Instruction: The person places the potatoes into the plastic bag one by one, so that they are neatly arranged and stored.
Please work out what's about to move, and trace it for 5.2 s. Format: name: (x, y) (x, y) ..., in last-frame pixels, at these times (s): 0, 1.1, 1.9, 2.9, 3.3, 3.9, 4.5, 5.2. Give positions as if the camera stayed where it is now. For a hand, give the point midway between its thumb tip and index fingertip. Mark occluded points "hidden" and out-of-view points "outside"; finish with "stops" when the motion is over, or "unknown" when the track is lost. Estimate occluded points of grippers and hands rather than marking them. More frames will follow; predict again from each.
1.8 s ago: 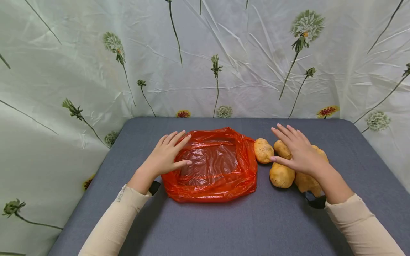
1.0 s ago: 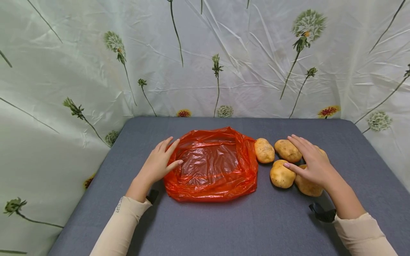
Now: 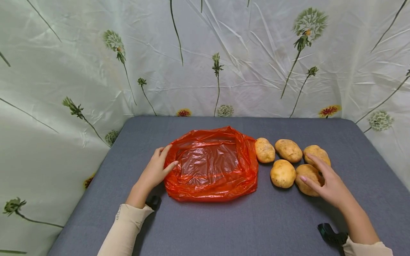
brownish-yellow potato: (309, 180) (309, 180) (309, 180) (312, 174) (311, 170) (307, 162) (297, 155) (279, 147)
right hand: (304, 167) (308, 175) (308, 175) (312, 169) (312, 167) (308, 159) (298, 153) (278, 146)

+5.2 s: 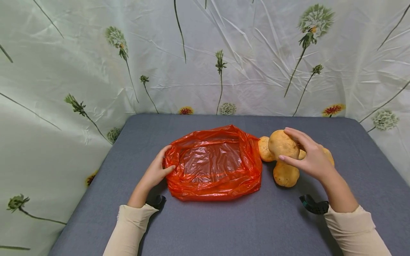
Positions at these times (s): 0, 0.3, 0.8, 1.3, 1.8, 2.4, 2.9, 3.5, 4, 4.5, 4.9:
brownish-yellow potato: (284, 146) (277, 144) (262, 141) (244, 139) (228, 139) (215, 139) (205, 143) (201, 146) stops
right hand: (282, 145) (275, 142) (260, 139) (241, 138) (223, 138) (210, 139) (200, 142) stops

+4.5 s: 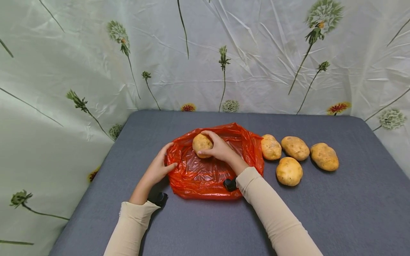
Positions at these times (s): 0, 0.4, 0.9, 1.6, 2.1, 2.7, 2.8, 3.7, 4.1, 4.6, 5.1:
right hand: (198, 142) (199, 140) (201, 138) (203, 133) (210, 132) (227, 134) (231, 135) (264, 141) (274, 145) (283, 153) (289, 161)

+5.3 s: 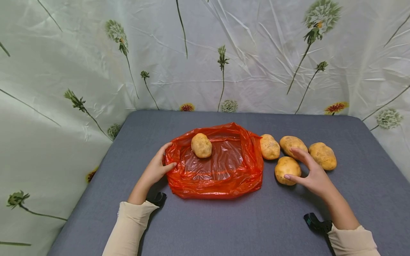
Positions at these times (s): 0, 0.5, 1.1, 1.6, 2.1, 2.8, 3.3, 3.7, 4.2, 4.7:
round yellow potato: (288, 171) (288, 171) (288, 172) (288, 171) (288, 169) (286, 166) (283, 163) (277, 159) (267, 152) (255, 146)
right hand: (288, 163) (289, 167) (288, 170) (289, 170) (289, 168) (287, 166) (285, 163) (279, 159) (269, 152) (257, 145)

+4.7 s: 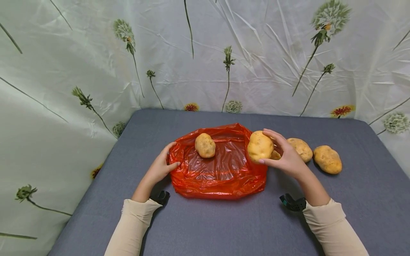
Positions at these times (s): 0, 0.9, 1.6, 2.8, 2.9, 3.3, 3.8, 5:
round yellow potato: (260, 147) (239, 137) (230, 139) (226, 142) stops
right hand: (261, 147) (239, 134) (228, 136) (224, 140) (225, 139) unknown

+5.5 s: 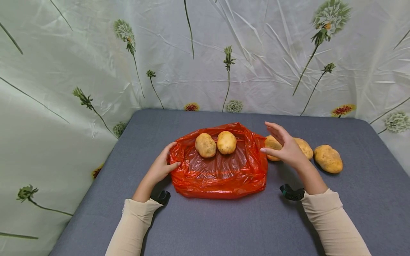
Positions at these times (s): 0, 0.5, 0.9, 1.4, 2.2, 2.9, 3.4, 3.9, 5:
oval golden potato: (328, 159) (328, 159) (328, 159) (328, 159) (328, 159) (328, 159) (328, 159) (329, 156) (324, 150)
right hand: (263, 137) (280, 140) (294, 142) (309, 146) (332, 153) (334, 157) (331, 158) (333, 156) (329, 151)

